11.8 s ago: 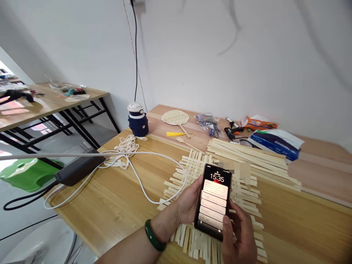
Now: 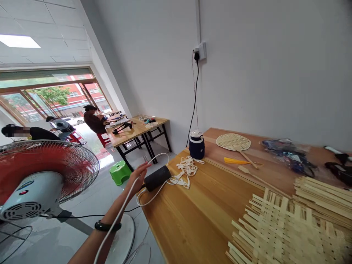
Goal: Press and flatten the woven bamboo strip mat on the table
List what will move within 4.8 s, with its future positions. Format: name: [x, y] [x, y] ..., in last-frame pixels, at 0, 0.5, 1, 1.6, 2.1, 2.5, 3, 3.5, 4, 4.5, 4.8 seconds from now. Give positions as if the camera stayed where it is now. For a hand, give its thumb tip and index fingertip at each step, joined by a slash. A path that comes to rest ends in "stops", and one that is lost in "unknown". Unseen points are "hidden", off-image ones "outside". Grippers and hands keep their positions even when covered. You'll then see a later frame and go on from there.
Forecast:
white charging cable: [137, 178] [171, 189] [173, 188] [185, 182] stops
left hand: [150, 168]/[153, 165] [197, 171]/[193, 172] [198, 181]/[202, 171] [211, 214]/[215, 217] outside/[313, 239] [311, 256]/[289, 217] [311, 253]/[294, 219] [315, 255]/[295, 218] stops

